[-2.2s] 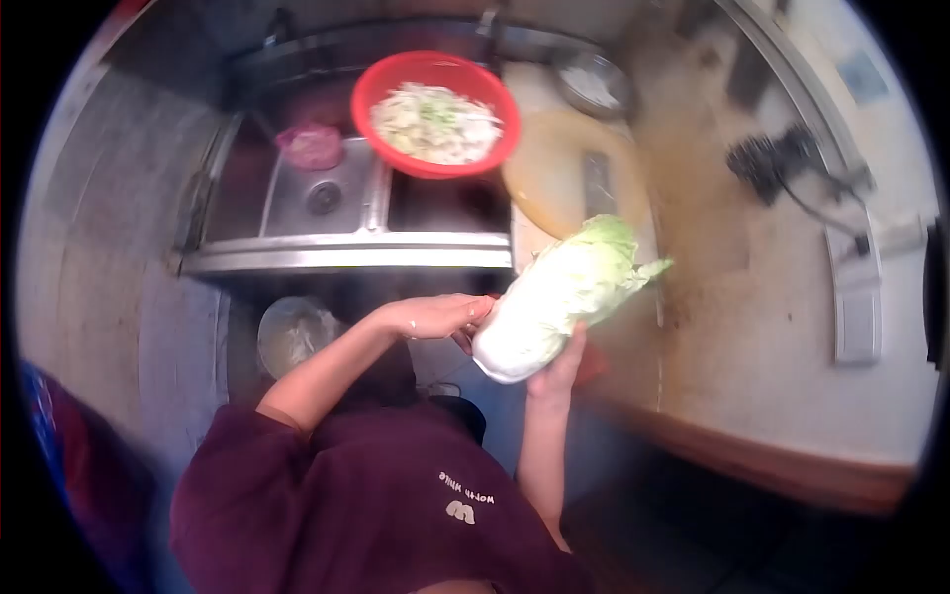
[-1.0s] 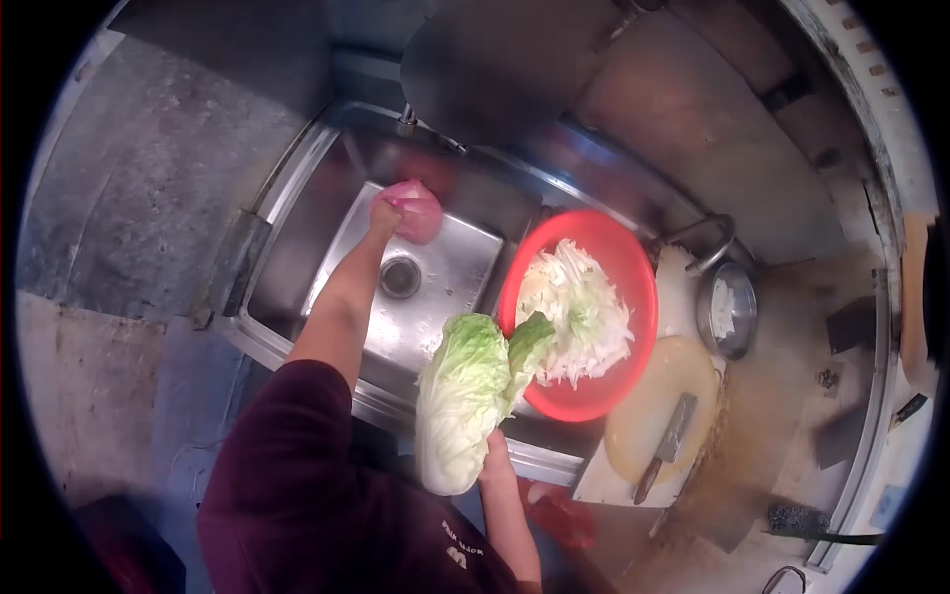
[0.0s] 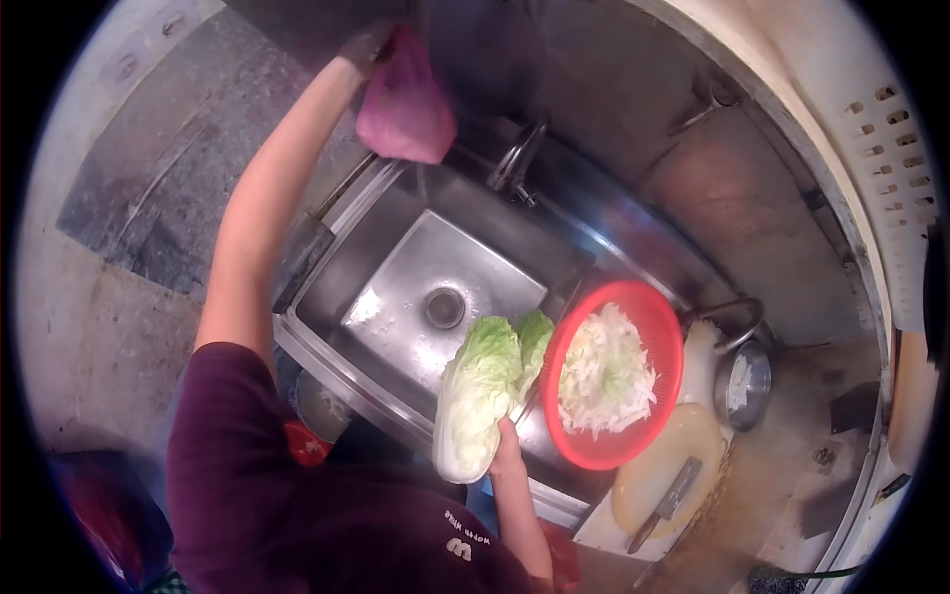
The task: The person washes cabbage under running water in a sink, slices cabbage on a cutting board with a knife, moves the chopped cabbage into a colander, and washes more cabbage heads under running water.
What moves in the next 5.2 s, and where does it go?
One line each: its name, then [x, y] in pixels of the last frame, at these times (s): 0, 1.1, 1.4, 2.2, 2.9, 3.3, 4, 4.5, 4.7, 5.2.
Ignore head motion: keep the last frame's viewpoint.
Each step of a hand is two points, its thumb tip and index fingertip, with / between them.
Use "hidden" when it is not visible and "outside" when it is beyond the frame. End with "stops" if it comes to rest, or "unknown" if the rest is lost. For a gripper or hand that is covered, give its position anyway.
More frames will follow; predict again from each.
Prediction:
napa cabbage: [479, 395] [474, 361] [479, 369] [476, 371] [460, 260] [449, 254] [505, 277] [455, 282] [435, 288] [416, 283]
pink plastic bag: [405, 110] [416, 129] stops
left hand: [406, 21]/[407, 29] [523, 199]/[526, 220] [543, 192]/[539, 212] [538, 191]/[542, 205] [441, 222]/[470, 230] [424, 217]/[455, 214] [505, 210]/[517, 232] [426, 228]/[449, 235] [387, 250]/[411, 255] [389, 265]/[426, 272]
right hand: [498, 414]/[474, 396] [489, 366]/[469, 357] [495, 374]/[475, 365] [486, 376]/[466, 368] [477, 247]/[461, 251] [433, 194]/[460, 183] [519, 299]/[490, 290] [509, 297]/[494, 299] [498, 269]/[492, 276] [447, 208]/[448, 225]

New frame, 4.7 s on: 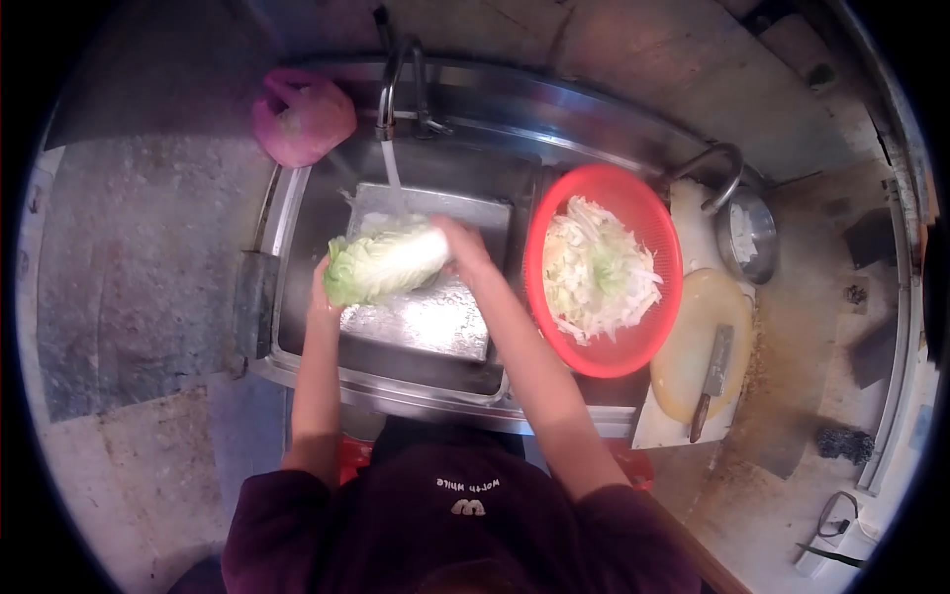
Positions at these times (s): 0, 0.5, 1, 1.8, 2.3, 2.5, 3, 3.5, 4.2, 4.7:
napa cabbage: [386, 261] [364, 267] hidden hidden hidden hidden hidden hidden hidden hidden
left hand: [326, 248]/[351, 240] [329, 264]/[371, 250] unknown
right hand: [435, 215]/[437, 223] [358, 181]/[369, 195] [456, 136]/[455, 121] [443, 134]/[446, 141] [588, 198]/[586, 190] [564, 268]/[551, 247] [619, 234]/[612, 223] [620, 246]/[610, 234] [608, 278]/[632, 228] [579, 301]/[596, 265]

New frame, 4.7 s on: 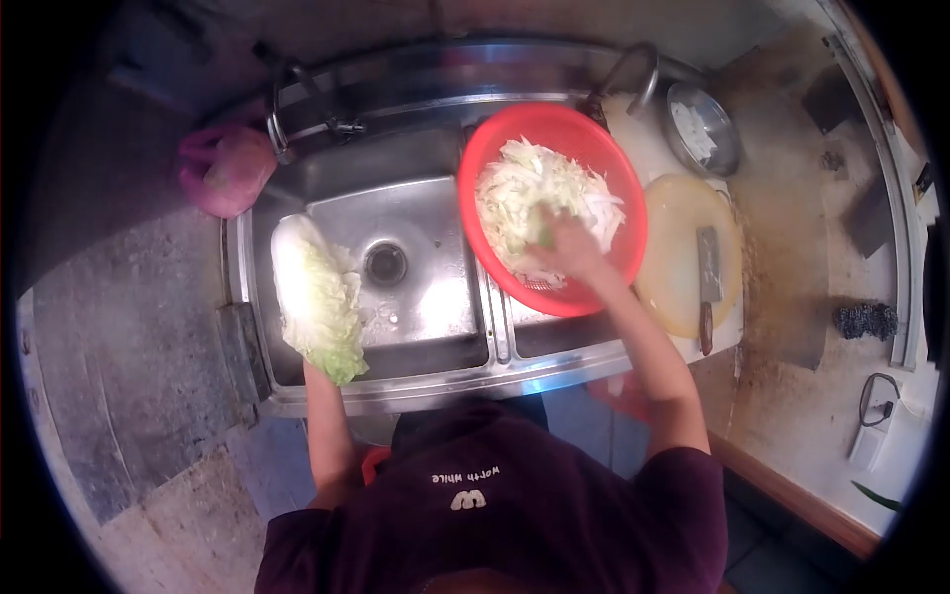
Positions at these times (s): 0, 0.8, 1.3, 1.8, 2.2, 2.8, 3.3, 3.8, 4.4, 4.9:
napa cabbage: hidden hidden hidden hidden hidden hidden hidden [745, 290] [720, 262] [700, 256]
right hand: [535, 246]/[541, 205] [556, 196]/[560, 172] [588, 194]/[606, 180] [553, 202]/[559, 188] [546, 181]/[551, 186] [555, 181]/[563, 175] [602, 245]/[588, 227] [744, 314]/[756, 283] [709, 314]/[729, 293] [717, 311]/[717, 302]

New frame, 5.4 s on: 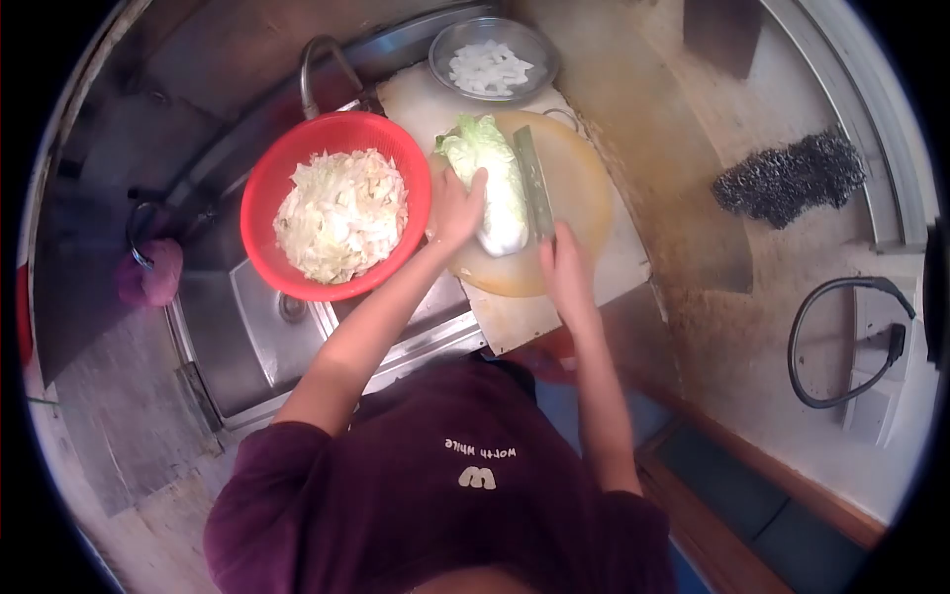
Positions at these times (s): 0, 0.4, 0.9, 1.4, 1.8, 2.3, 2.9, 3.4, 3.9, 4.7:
napa cabbage: [491, 183] [485, 181] [480, 164] [492, 166] [491, 166] [489, 161] [502, 167] stops
cleaver with wooden handle: [536, 193] [511, 215] [486, 156] [509, 177] [502, 173] [489, 137] [514, 193] [514, 195] [513, 208] [511, 181]
left hand: [481, 173]/[457, 169] [480, 174]/[461, 169] [474, 178]/[457, 171] [487, 149]/[468, 146] [486, 150]/[468, 143] [484, 144]/[465, 137] [493, 148]/[467, 134] [494, 155]/[474, 146] [494, 152]/[478, 142] [493, 160]/[483, 155]
right hand: [544, 238]/[547, 232] [525, 272]/[531, 264] [499, 199]/[505, 190] [520, 226]/[526, 220] [511, 224]/[517, 216] [483, 152]/[494, 156] [530, 236]/[534, 228] [530, 254]/[534, 245] [530, 265]/[533, 257] [525, 226]/[528, 217]

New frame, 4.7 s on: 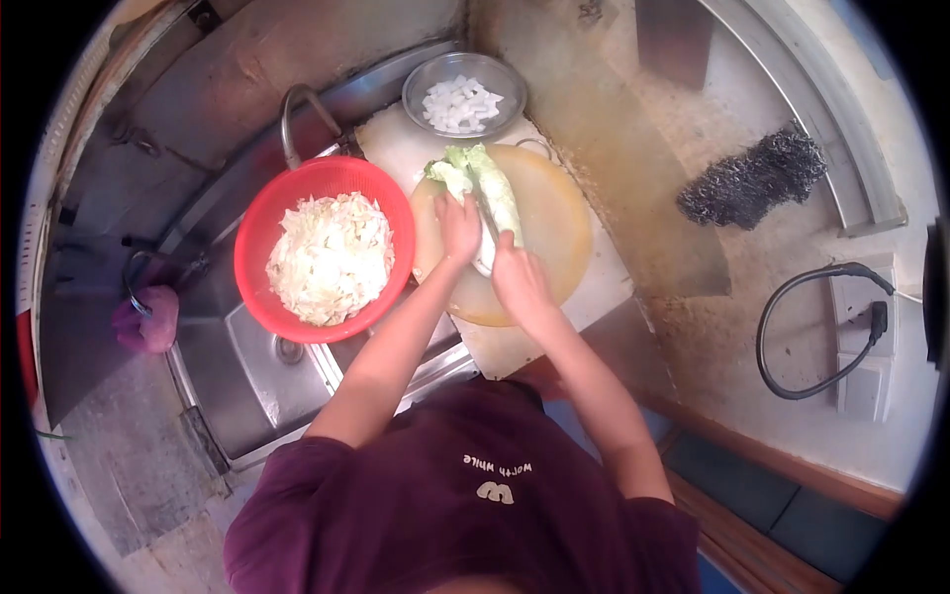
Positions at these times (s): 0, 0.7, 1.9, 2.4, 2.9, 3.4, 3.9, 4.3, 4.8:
napa cabbage: [482, 205] [485, 209] [463, 236] [471, 235] [470, 236] [466, 237] [464, 242] stops
cleaver with wooden handle: [488, 215] [502, 250] [546, 278] [504, 300] [492, 255] [535, 265] [523, 268] [503, 251] [507, 274]
left hand: [470, 196]/[461, 191] [469, 193]/[454, 185] [468, 221]/[462, 200] [457, 218]/[464, 202] [456, 220]/[464, 203] [450, 224]/[460, 206] stops
right hand: [505, 258]/[507, 249] [521, 303]/[523, 297] [556, 312]/[563, 317] [515, 339]/[519, 341] [498, 293]/[503, 296] [544, 299]/[544, 303] [535, 291]/[534, 290] [510, 278]/[514, 283] [518, 301]/[521, 310]

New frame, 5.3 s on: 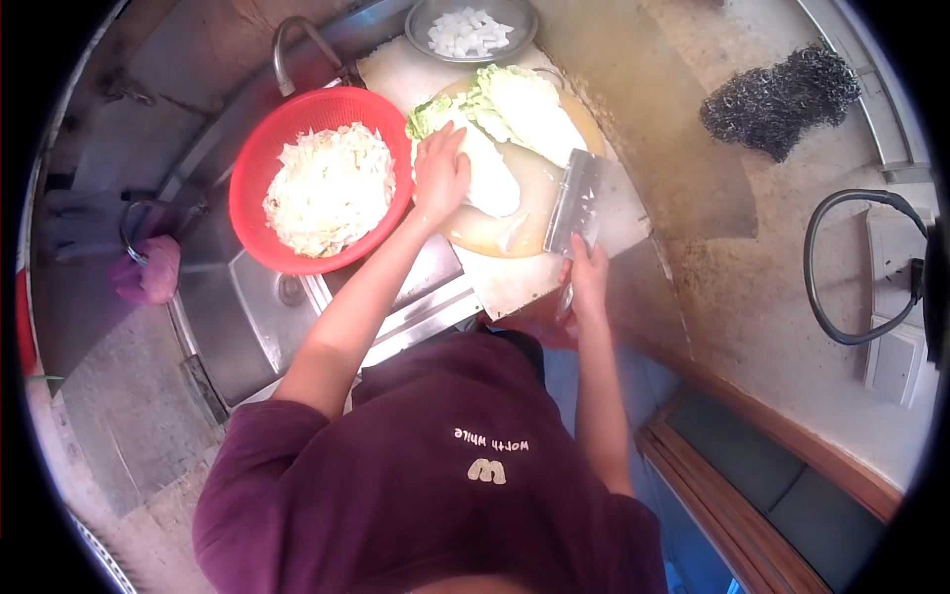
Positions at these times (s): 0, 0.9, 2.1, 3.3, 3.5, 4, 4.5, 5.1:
napa cabbage half: [531, 114] [539, 118] [528, 134] [520, 134] [519, 134] [528, 131] [520, 127] [520, 127]
cleaver with wooden handle: [573, 208] [608, 226] [549, 135] [564, 141] [555, 132] [609, 175] [576, 235] [528, 238]
cabbage core wedges: [509, 233] [509, 233] [509, 233] [509, 233] [509, 233] [563, 220] [558, 230] [504, 227]
left hand: [459, 155]/[463, 132] [525, 164]/[570, 117] [522, 163]/[529, 102] [516, 158]/[526, 101] [513, 155]/[526, 99] [516, 161]/[526, 98] [575, 249]/[578, 219] [507, 237]/[500, 215]
right hand: [577, 235]/[568, 245] [611, 264]/[607, 276] [559, 175]/[566, 187] [578, 163]/[580, 173] [571, 156]/[571, 170] [610, 197]/[599, 209] [573, 263]/[562, 266] [531, 272]/[522, 276]

